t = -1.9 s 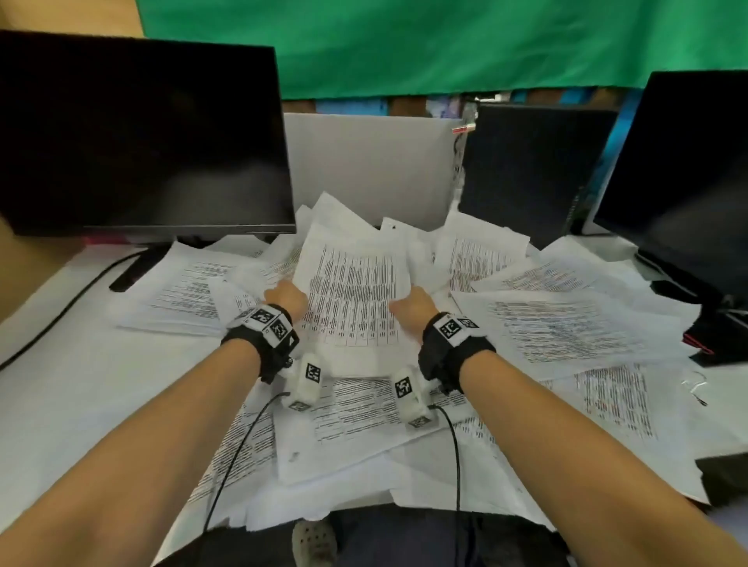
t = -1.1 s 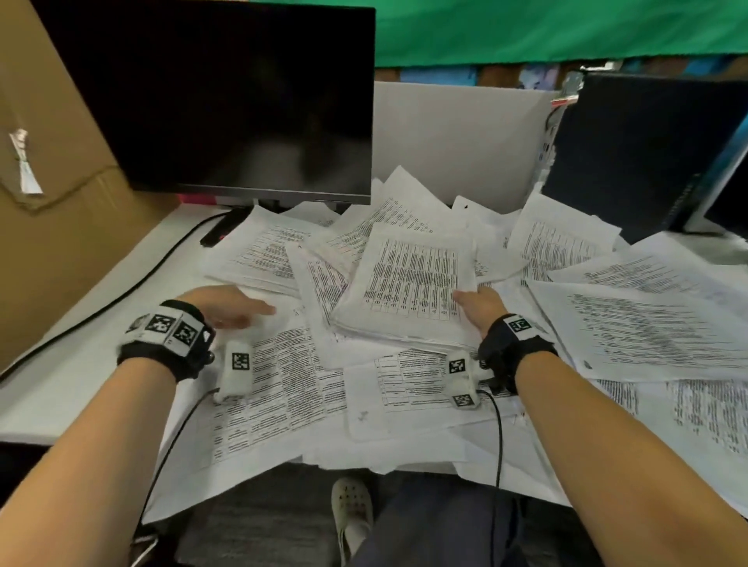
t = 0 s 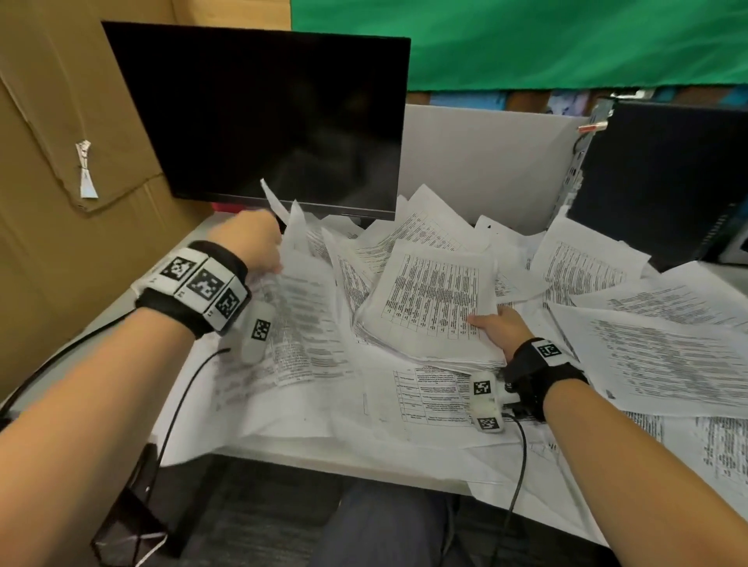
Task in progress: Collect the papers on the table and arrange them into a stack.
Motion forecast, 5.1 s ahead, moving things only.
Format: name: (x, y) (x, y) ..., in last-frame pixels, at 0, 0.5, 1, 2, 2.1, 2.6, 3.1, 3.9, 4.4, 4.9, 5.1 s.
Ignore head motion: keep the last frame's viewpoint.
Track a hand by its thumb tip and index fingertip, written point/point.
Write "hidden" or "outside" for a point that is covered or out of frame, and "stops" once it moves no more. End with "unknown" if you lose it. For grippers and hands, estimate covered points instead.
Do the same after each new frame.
thick stack of printed papers: (432, 302) (446, 302) (446, 302) (446, 302) (446, 302) (446, 302) (446, 302) (449, 292) (451, 287) (453, 269) (453, 269)
loose bunch of printed sheets: (286, 339) (282, 130) (371, 174) (417, 223) (421, 210) (486, 121) (505, 121) (461, 237) (441, 290) hidden hidden
thin bunch of printed sheets: (290, 259) (290, 259) (290, 259) (290, 259) (290, 259) (290, 259) (290, 259) (290, 259) (290, 259) (290, 259) (287, 242)
left hand: (282, 268)/(274, 248) (296, 26)/(288, 21) (295, 117)/(294, 123) (338, 164)/(346, 192) (342, 171)/(355, 190) (392, 113)/(377, 81) (416, 88)/(415, 53) (382, 249)/(388, 266) (390, 309)/(383, 308) (328, 283)/(310, 282) (343, 282)/(335, 287)
right hand: (463, 318)/(481, 314) (448, 236)/(476, 220) (440, 207)/(422, 206) (469, 218)/(453, 208) (472, 209)/(457, 206) (520, 153)/(519, 139) (528, 120)/(531, 106) (478, 261)/(485, 252) (480, 306)/(488, 312) (481, 313)/(487, 319) (484, 316)/(489, 320)

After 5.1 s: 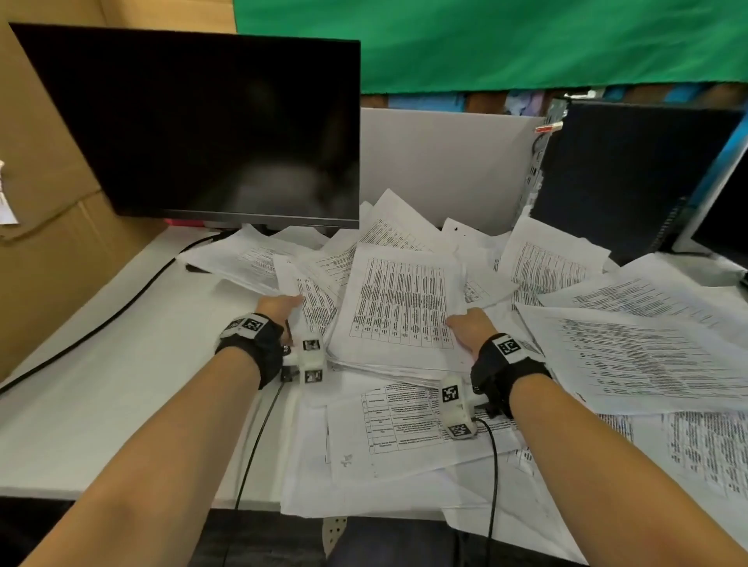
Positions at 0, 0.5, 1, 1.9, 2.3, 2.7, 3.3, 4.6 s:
thick stack of printed papers: (399, 307) (399, 307) (399, 307) (399, 307) (399, 307) (399, 307) (399, 307) (474, 160)
thin bunch of printed sheets: (243, 260) (221, 83) (172, 33) (311, 196) (387, 248) (408, 294) hidden hidden
single sheet with printed table: (309, 298) (278, 267) (294, 223) (221, 361) (221, 361) (251, 342) (369, 206) hidden
left hand: (308, 298)/(299, 303) (231, 195)/(224, 200) (233, 165)/(219, 165) (246, 202)/(242, 193) (332, 247)/(341, 271) (206, 348)/(167, 337) (304, 213)/(302, 201) (364, 175)/(357, 155)
right hand: (454, 323)/(460, 326) (450, 323)/(457, 325) (323, 291)/(333, 279) (444, 304)/(466, 299) (416, 281)/(418, 268) (425, 324)/(462, 301) (440, 328)/(448, 321) (480, 233)/(501, 194)

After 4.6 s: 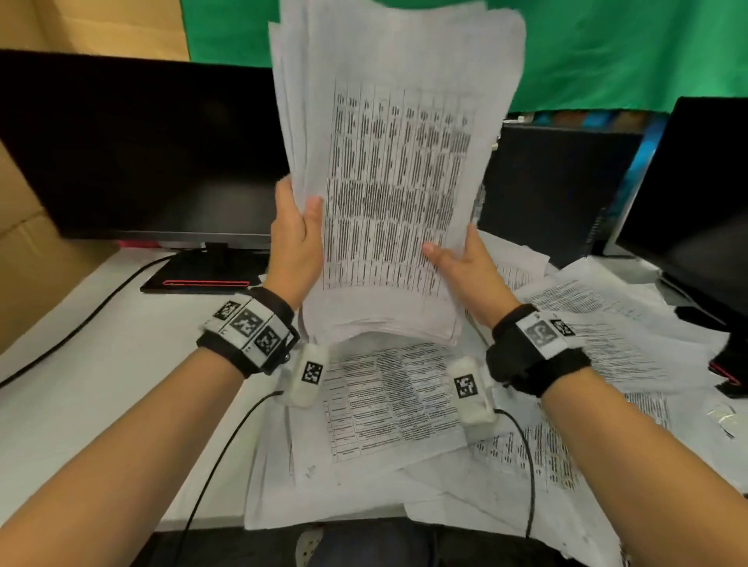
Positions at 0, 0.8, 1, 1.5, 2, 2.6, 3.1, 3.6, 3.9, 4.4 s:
thick stack of printed papers: (392, 181) (383, 260) (386, 260) (383, 262) (365, 282) (359, 335) (366, 285) (370, 249) (326, 240) (207, 320)
sheaf of printed papers: (386, 407) (386, 407) (386, 407) (386, 407) (386, 407) (386, 407) (386, 407) (386, 407) (386, 407) (376, 428)
left hand: (314, 194)/(306, 175) (342, 224)/(348, 228) (345, 245)/(332, 240) (357, 301)/(344, 286) (327, 291)/(323, 289) (301, 317)/(309, 344) (314, 301)/(309, 287) (335, 316)/(327, 292) (297, 294)/(292, 278) (157, 357)/(145, 353)
right hand: (423, 243)/(441, 208) (434, 233)/(435, 221) (425, 237)/(425, 242) (396, 298)/(409, 284) (405, 302)/(405, 299) (402, 349)/(401, 360) (408, 338)/(405, 306) (380, 312)/(386, 299) (366, 274)/(370, 262) (366, 380)/(363, 351)

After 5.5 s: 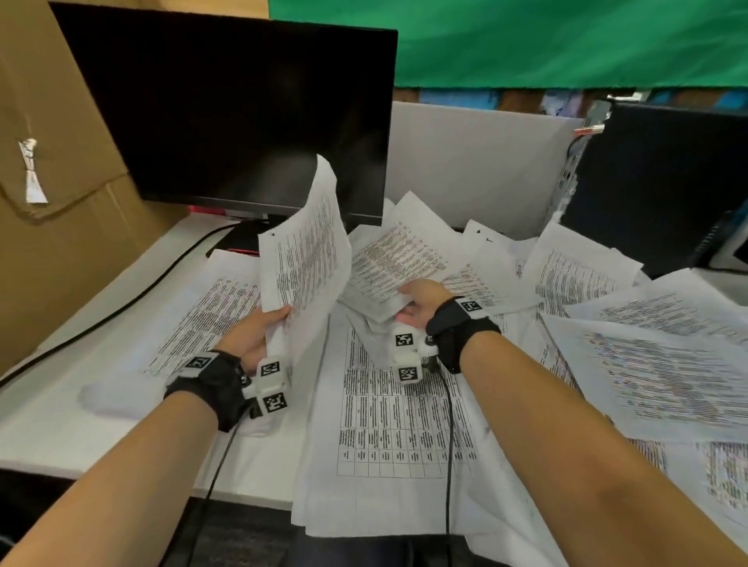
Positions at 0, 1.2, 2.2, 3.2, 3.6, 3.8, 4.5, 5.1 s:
sheaf of printed papers: (306, 263) (339, 316) (328, 300) (301, 265) (304, 281) (320, 287) (330, 323) (317, 303)
printed sheet: (395, 260) (352, 323) hidden hidden hidden hidden hidden hidden
printed sheet: (479, 284) (479, 284) (431, 281) hidden hidden hidden hidden hidden
few printed sheets: hidden hidden hidden (431, 306) (448, 303) (441, 301) (432, 243) hidden
left hand: (291, 311)/(300, 310) (283, 304)/(296, 316) (301, 312)/(304, 310) (287, 311)/(306, 315) (294, 323)/(304, 317) (295, 307)/(306, 307) (306, 319)/(300, 315) (287, 314)/(296, 310)
right hand: (396, 288)/(400, 285) (406, 343)/(401, 334) (455, 281)/(455, 280) (468, 325)/(494, 294) (468, 322)/(498, 318) (475, 315)/(493, 307) (485, 254)/(477, 255) (437, 289)/(473, 284)

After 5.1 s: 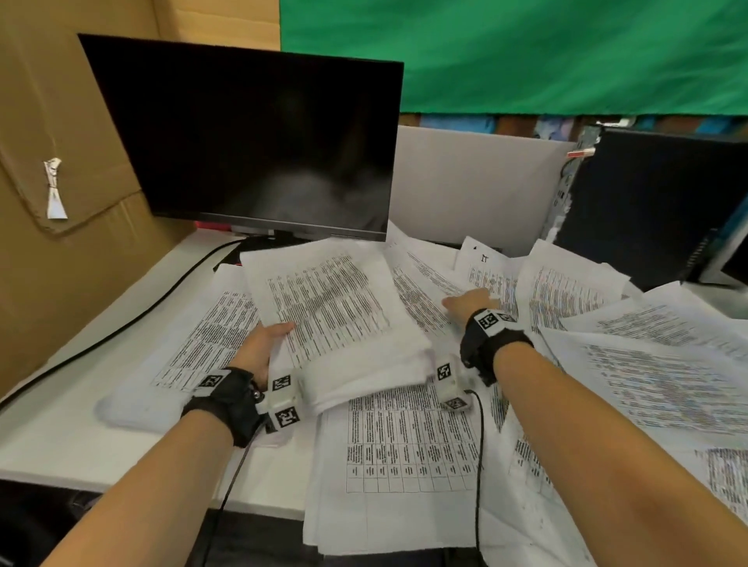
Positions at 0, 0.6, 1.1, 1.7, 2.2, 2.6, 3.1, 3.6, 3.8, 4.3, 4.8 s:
sheaf of printed papers: (333, 313) (338, 315) (389, 381) (444, 252) (504, 280) (477, 265) (467, 264) (485, 299) (517, 304) (511, 309) (427, 332)
printed sheet: (423, 292) (409, 364) hidden hidden hidden hidden hidden hidden hidden hidden hidden
creased printed sheets: hidden (416, 274) (416, 274) (416, 274) (416, 274) (416, 274) (416, 274) (416, 274) (416, 282) (433, 263) (432, 177)
left hand: (297, 326)/(305, 323) (298, 324)/(309, 327) (348, 374)/(337, 350) (374, 243)/(365, 232) (441, 179)/(436, 173) (426, 239)/(418, 231) (423, 289)/(398, 292) (383, 294)/(369, 296) (388, 281)/(367, 293) (387, 289)/(379, 286) (304, 160)/(302, 171)
right hand: (441, 302)/(475, 298) (471, 373)/(480, 366) (457, 333)/(469, 368) (492, 276)/(474, 262) (523, 216)/(522, 203) (492, 262)/(498, 253) (465, 323)/(472, 315) (499, 332)/(504, 328) (512, 334)/(511, 343) (515, 344)/(514, 339) (459, 347)/(463, 344)

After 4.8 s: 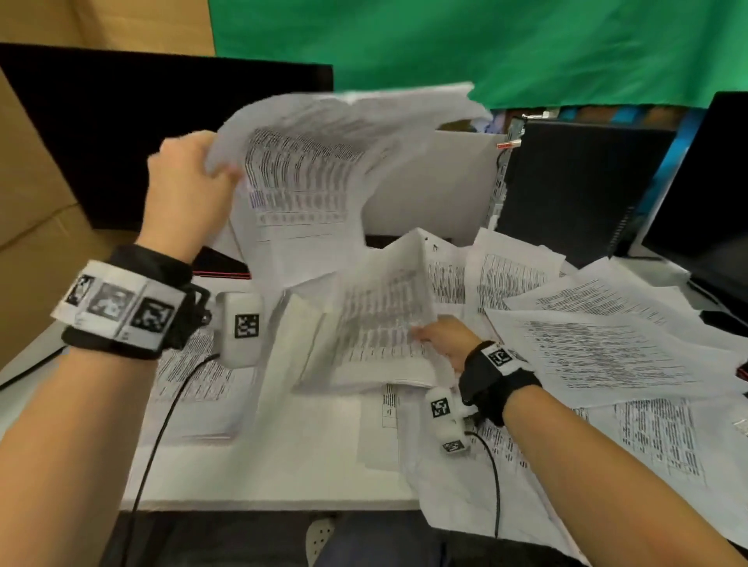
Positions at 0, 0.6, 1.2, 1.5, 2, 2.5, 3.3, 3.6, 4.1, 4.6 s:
sheaf of printed papers: (374, 321) (351, 389) (351, 389) (351, 389) (350, 355) (353, 291) (354, 252) (302, 262) (217, 358) (189, 345)
creased printed sheets: (321, 175) (344, 284) (354, 310) (349, 326) (344, 343) hidden hidden hidden hidden hidden
wide printed sheet: (598, 354) (598, 354) (598, 354) (598, 354) (598, 354) (598, 354) (598, 354) (598, 354) (598, 354) (615, 350)
printed sheets marked IT: hidden hidden hidden hidden (430, 349) (430, 349) (430, 349) (430, 349) (430, 349) (424, 364)
left hand: (229, 165)/(229, 175) (293, 310)/(297, 328) (290, 341)/(288, 343) (294, 362)/(298, 366) (288, 350)/(293, 367) (301, 322)/(305, 299) (335, 312)/(326, 296) (212, 181)/(201, 162) (252, 213)/(263, 213) (397, 330)/(377, 339)
right hand: (410, 333)/(414, 330) (399, 318)/(409, 327) (431, 319)/(429, 321) (418, 345)/(421, 344) (407, 363)/(410, 367) (401, 324)/(398, 299) (363, 298)/(388, 290) (325, 294)/(328, 285) (236, 351)/(241, 359) (486, 363)/(523, 343)

